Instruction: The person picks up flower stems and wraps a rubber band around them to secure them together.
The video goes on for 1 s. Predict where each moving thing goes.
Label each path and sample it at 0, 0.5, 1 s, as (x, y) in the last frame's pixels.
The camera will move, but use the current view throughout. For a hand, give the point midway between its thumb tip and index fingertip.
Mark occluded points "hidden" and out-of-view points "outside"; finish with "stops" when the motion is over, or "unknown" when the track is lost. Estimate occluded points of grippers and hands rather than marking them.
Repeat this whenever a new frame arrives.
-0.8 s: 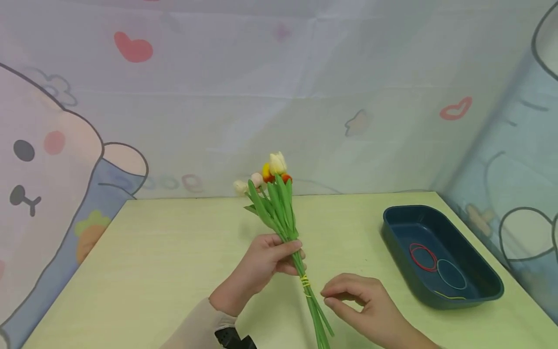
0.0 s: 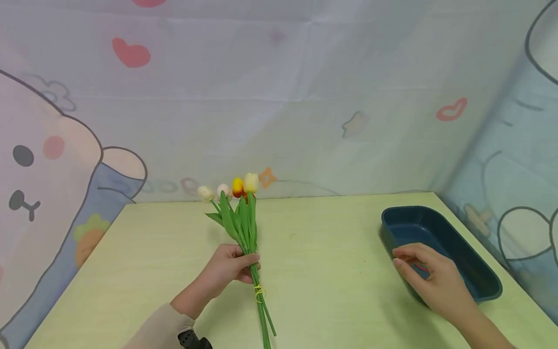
bunch of tulips tied with a yellow rubber band: (248, 246) (245, 259) hidden
left hand: (260, 256) (254, 272) unknown
right hand: (384, 254) (403, 254) unknown

